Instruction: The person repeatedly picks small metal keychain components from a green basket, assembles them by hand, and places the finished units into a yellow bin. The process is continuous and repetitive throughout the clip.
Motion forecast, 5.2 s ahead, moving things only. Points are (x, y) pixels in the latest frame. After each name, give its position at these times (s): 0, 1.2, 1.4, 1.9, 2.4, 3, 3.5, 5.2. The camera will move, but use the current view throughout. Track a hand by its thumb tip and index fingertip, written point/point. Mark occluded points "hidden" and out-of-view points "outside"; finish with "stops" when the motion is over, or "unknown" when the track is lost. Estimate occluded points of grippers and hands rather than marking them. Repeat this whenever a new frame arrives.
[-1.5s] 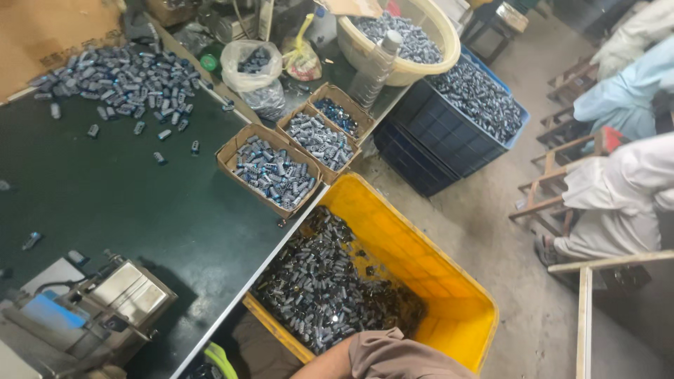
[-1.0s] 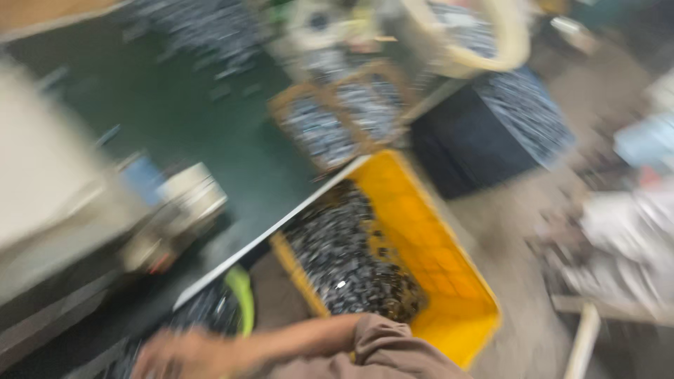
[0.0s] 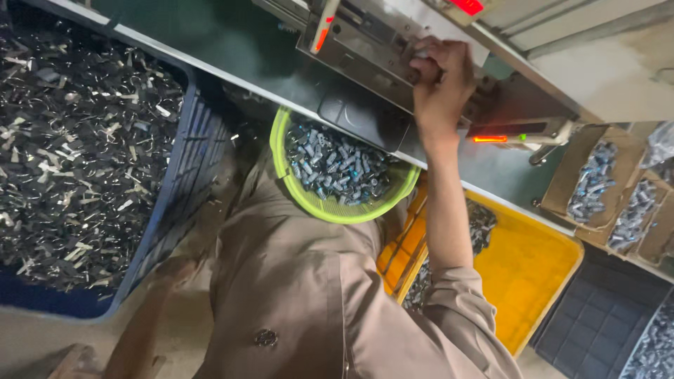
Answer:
small blue-grey component: hidden (322, 179) (339, 184) (347, 190) (358, 188) hidden hidden hidden
left hand: (210, 252)/(196, 258) (322, 178)/(318, 168) (325, 185)/(328, 177) (327, 200)/(339, 185) (317, 210)/(331, 202) (319, 186)/(319, 193) (322, 186)/(323, 176) (379, 166)/(376, 156)
right hand: (428, 60)/(427, 48) (322, 178)/(325, 169) (339, 187)/(349, 178) (347, 193)/(357, 186) (358, 195)/(364, 184) (424, 95)/(434, 90) (412, 140)/(406, 135) (418, 93)/(415, 87)

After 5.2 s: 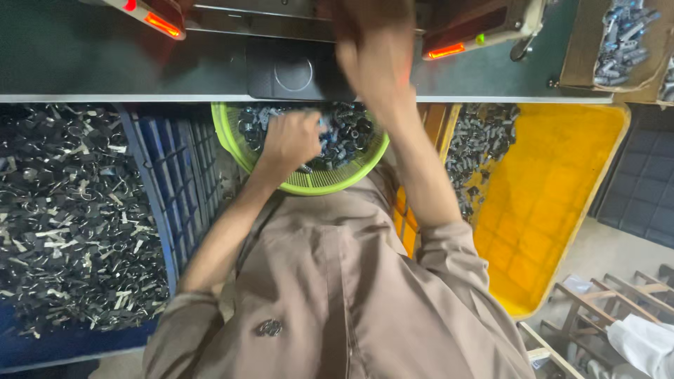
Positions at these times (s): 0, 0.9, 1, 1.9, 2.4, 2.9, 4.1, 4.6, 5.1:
small blue-grey component: hidden hidden hidden (347, 140) (353, 60) hidden hidden hidden hidden
left hand: (338, 115)/(331, 105) (329, 158)/(325, 148) (324, 158)/(321, 150) (317, 173)/(317, 166) (283, 146)/(293, 149) (287, 151)/(296, 157) (268, 159)/(263, 147) (369, 107)/(368, 101) (368, 105)/(369, 97)
right hand: (335, 11)/(327, 3) (351, 114)/(348, 88) (353, 120)/(350, 98) (342, 144)/(351, 127) (350, 61)/(375, 50) outside (351, 26)/(363, 12) unknown

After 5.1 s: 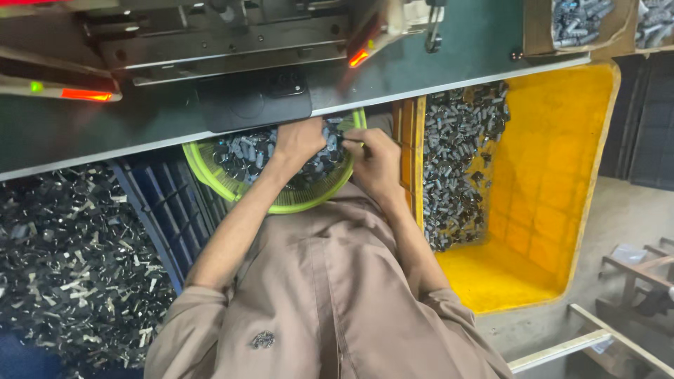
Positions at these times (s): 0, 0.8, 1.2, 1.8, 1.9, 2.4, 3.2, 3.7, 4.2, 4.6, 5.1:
small blue-grey component: hidden (300, 163) (313, 147) (302, 98) (275, 60) hidden hidden hidden hidden hidden hidden
small blue-grey component: hidden hidden hidden hidden hidden hidden (270, 165) (285, 149) (247, 5) hidden hidden
left hand: (330, 116)/(330, 107) (283, 179)/(284, 174) (242, 172)/(242, 166) (249, 145)/(242, 138) (249, 143)/(241, 134) (239, 161)/(235, 156) (259, 172)/(252, 165) (139, 309)/(160, 280) (56, 126)/(80, 120) outside outside
right hand: (343, 137)/(344, 127) (299, 160)/(308, 149) (313, 150)/(313, 134) (298, 97)/(315, 82) (283, 59)/(289, 50) outside (289, 162)/(280, 151) (286, 140)/(289, 132) outside (309, 80)/(291, 68) outside

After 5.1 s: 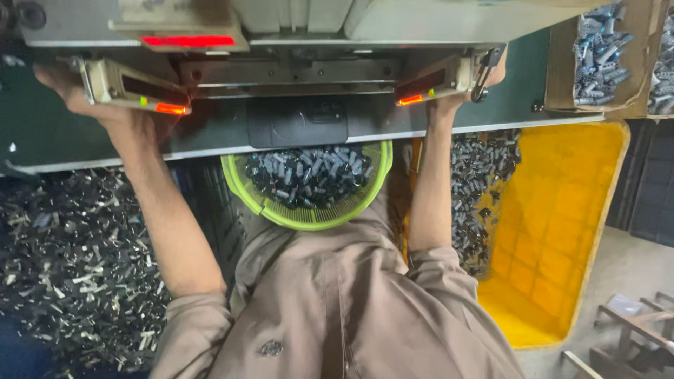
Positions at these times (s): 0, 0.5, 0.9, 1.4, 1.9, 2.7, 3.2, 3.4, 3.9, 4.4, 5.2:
small blue-grey component: hidden hidden hidden hidden hidden hidden (322, 196) (322, 196) (340, 174) hidden hidden
left hand: (38, 14)/outside (201, 124)/(174, 122) (314, 137)/(311, 136) (303, 193)/(294, 193) (308, 188)/(308, 180) (316, 194)/(316, 172) (318, 196)/(309, 185) (320, 201)/(315, 191) (278, 202)/(270, 196) (273, 209)/(269, 204) (291, 204)/(281, 193)
right hand: (462, 31)/(444, 33) (420, 141)/(429, 136) (347, 198)/(346, 194) (325, 174)/(332, 151) (330, 178)/(325, 161) (334, 179)/(333, 174) (327, 198)/(334, 186) (332, 196)/(335, 186) (332, 176)/(341, 160) (332, 52)/(326, 42) (312, 191)/(318, 177)

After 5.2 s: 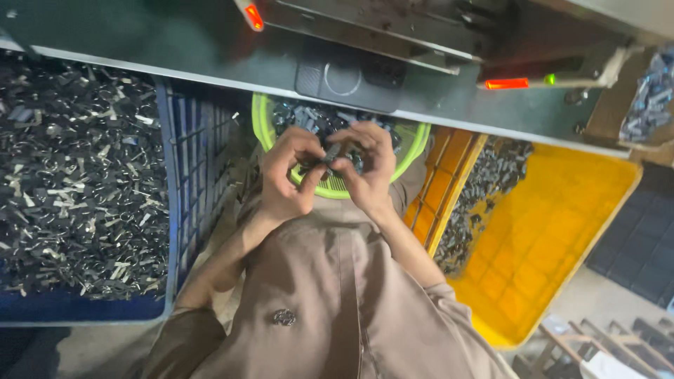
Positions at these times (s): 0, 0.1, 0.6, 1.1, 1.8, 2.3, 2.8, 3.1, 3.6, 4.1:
small blue-grey component: (332, 154) (333, 162) (345, 161) (339, 173) (350, 156) (357, 145) hidden hidden hidden hidden
left hand: (326, 165)/(320, 151) (330, 165)/(324, 150) (328, 169)/(327, 161) (328, 182)/(325, 166) (322, 197)/(319, 195) (260, 149)/(257, 135) (306, 168)/(305, 158) (308, 151)/(306, 134) (299, 134)/(309, 123) (307, 148)/(309, 139)
right hand: (340, 157)/(353, 144) (343, 157)/(354, 145) (345, 158)/(365, 154) (336, 173)/(352, 158) (344, 186)/(348, 188) (353, 149)/(365, 133) unknown

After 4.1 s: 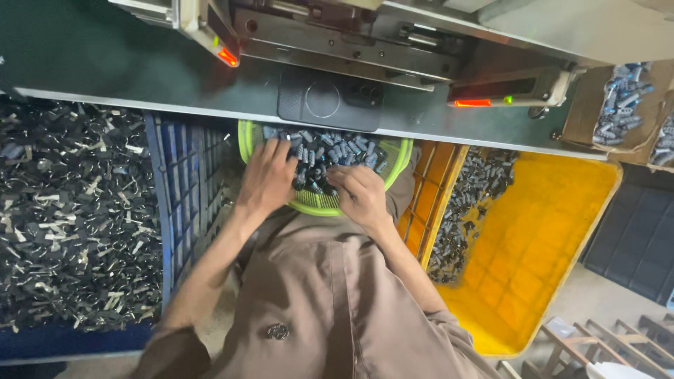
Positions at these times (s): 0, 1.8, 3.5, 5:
left hand: (294, 168)/(295, 159) (289, 183)/(294, 190) (343, 159)/(345, 146) (238, 152)/(266, 171)
right hand: (338, 183)/(332, 177) (396, 86)/(379, 75) unknown

